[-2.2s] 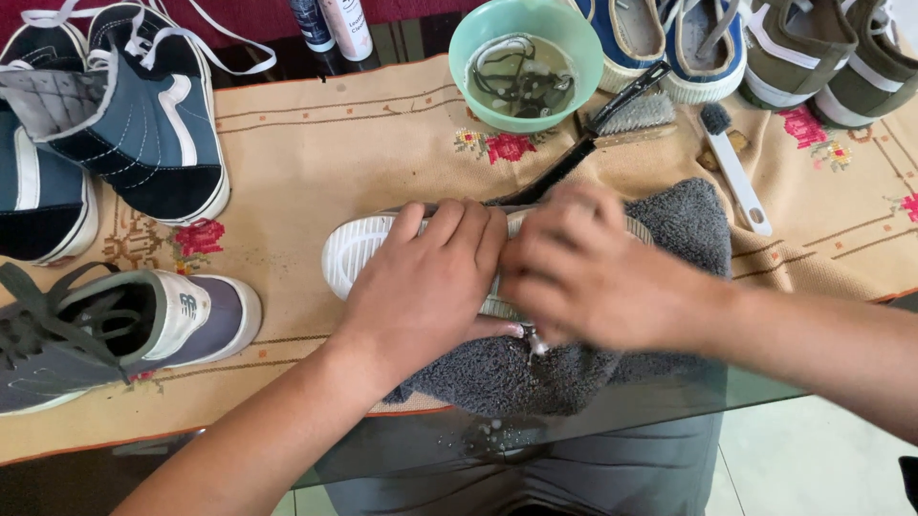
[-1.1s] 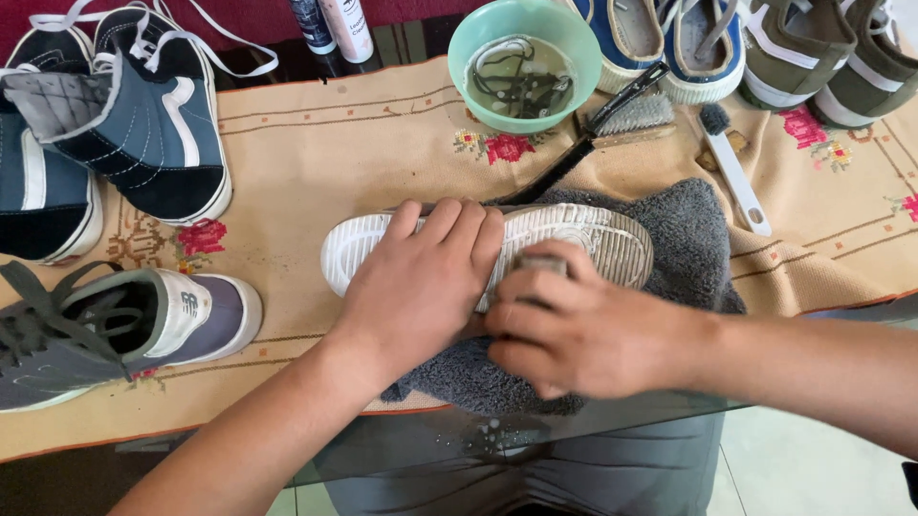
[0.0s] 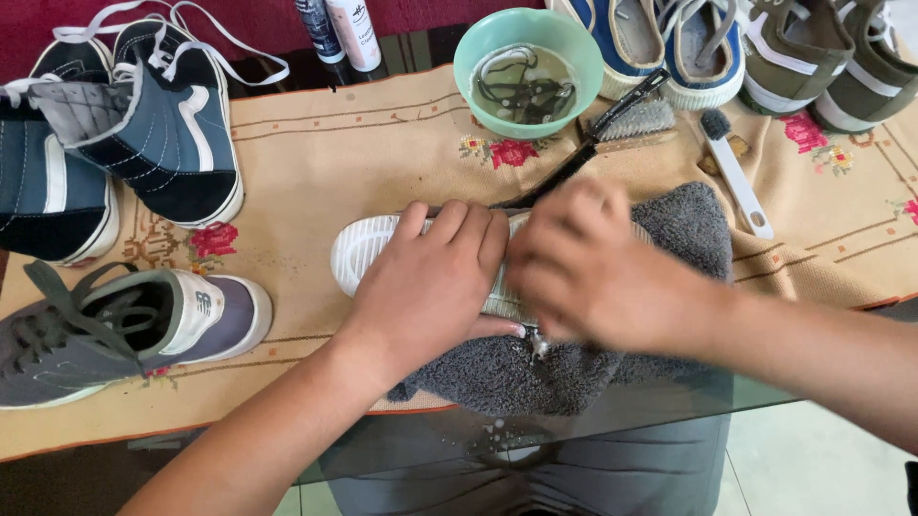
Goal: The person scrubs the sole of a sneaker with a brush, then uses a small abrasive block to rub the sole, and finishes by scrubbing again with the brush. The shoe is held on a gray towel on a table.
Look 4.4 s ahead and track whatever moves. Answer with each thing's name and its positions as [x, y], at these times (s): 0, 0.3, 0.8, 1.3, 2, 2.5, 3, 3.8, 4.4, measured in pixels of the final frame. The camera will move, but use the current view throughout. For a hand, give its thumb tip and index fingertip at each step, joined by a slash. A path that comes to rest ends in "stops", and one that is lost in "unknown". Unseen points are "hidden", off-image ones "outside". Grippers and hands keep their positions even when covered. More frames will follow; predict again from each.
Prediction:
wooden block scrub brush: [547, 231] [544, 233] hidden hidden [579, 236] [582, 270] hidden hidden [592, 259]
left hand: [504, 317]/[491, 226] [517, 330]/[489, 233] [517, 331]/[487, 233] [496, 282]/[492, 225] [517, 331]/[486, 235] stops
right hand: [522, 304]/[513, 280] [534, 261]/[530, 232] [532, 256]/[532, 229] [514, 329]/[502, 303] [554, 250]/[555, 227] [547, 343]/[536, 326] [567, 303]/[560, 278] [573, 280]/[566, 262] [554, 339]/[545, 325]

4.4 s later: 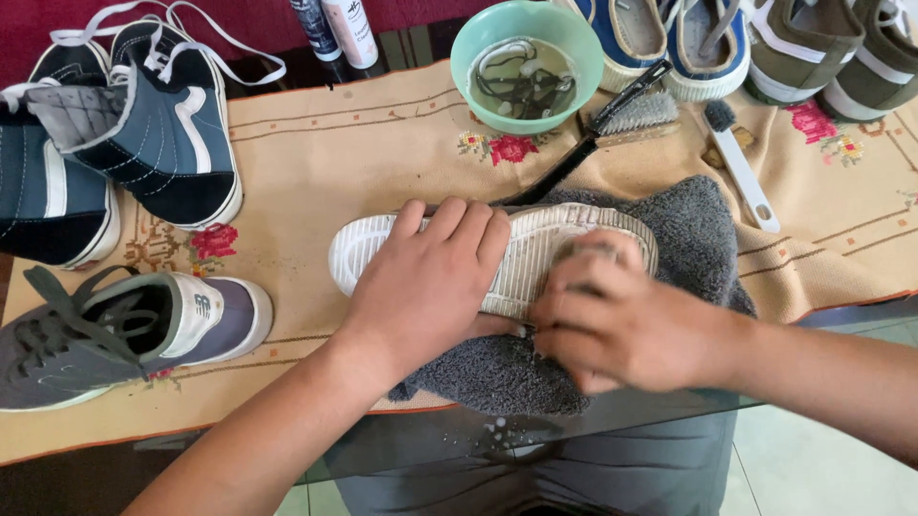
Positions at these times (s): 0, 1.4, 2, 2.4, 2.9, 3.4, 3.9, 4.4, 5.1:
wooden block scrub brush: [592, 258] hidden [599, 231] [612, 222] [601, 231] [590, 246] [579, 262] [569, 276] [568, 247]
right hand: [555, 340]/[545, 326] [558, 315]/[551, 288] [573, 246]/[569, 231] [581, 239]/[576, 216] [570, 247]/[567, 227] [562, 270]/[557, 251] [545, 348]/[533, 321] [540, 372]/[524, 341] [534, 313]/[526, 287]

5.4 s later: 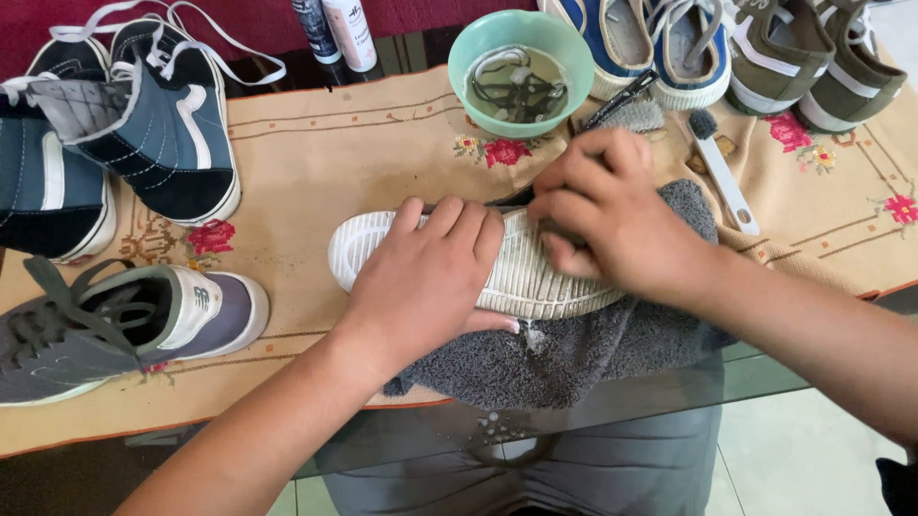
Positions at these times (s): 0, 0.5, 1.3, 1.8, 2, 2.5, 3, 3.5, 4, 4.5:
wooden block scrub brush: [559, 231] [553, 249] [541, 278] [570, 262] [564, 272] [551, 296] [544, 305] [549, 276] [609, 201] [664, 132]
left hand: [511, 327]/[480, 234] [491, 287]/[483, 230] [489, 297]/[482, 234] [505, 322]/[480, 235] [507, 323]/[482, 228] [502, 317]/[482, 230] [494, 319]/[484, 225] [496, 318]/[485, 224] [500, 317]/[483, 233] [510, 328]/[482, 222]
right hand: [533, 247]/[525, 225] [512, 329]/[503, 313] [508, 351]/[498, 341] [532, 337]/[522, 321] [539, 327]/[535, 297] [526, 366]/[516, 353] [523, 393]/[510, 362] [531, 351]/[514, 328] [517, 333]/[505, 318] [637, 102]/[641, 81]

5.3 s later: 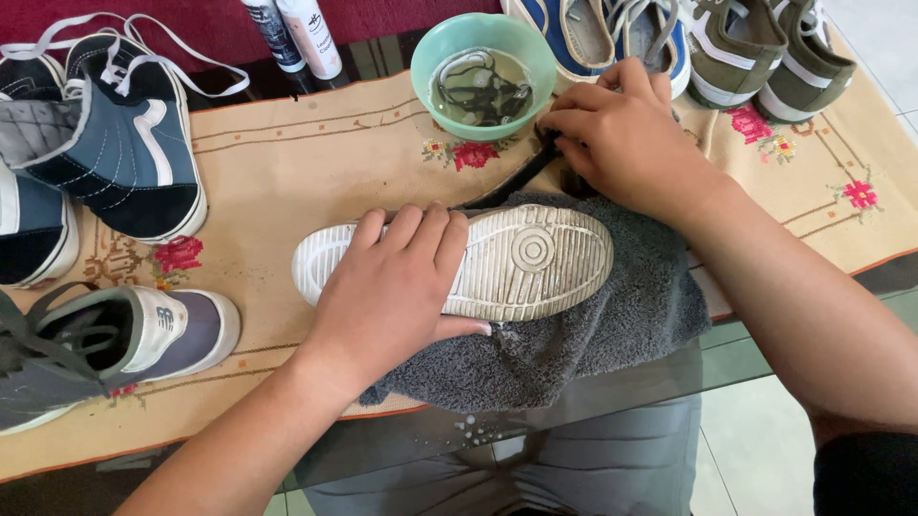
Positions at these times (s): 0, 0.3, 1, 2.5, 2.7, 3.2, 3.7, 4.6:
long thin black brush: [546, 152] [556, 147] [546, 234] [534, 213] [542, 171] [525, 209] [530, 175] [522, 221]
right hand: [561, 144]/[542, 124] [565, 150]/[566, 131] [522, 227]/[505, 191] [505, 220]/[517, 198] [516, 185]/[528, 167] [495, 218]/[513, 203] [508, 194]/[522, 172] [494, 232]/[510, 210]

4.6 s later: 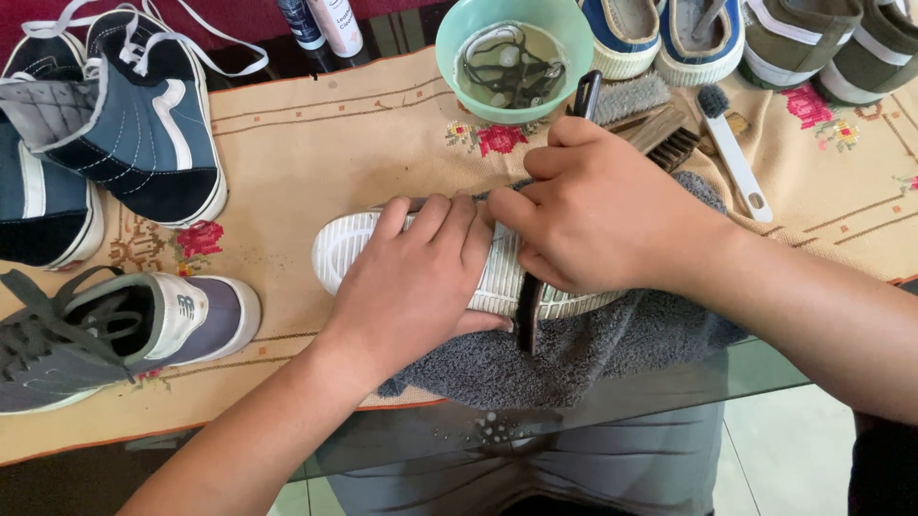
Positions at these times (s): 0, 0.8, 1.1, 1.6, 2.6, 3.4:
long thin black brush: [555, 215] [589, 183] [566, 188] [614, 141] [557, 206] [552, 219]
right hand: [522, 225]/[541, 202] [529, 205]/[593, 165] [578, 206]/[542, 184] [612, 144]/[570, 153] [527, 228]/[532, 214] [520, 228]/[549, 232]

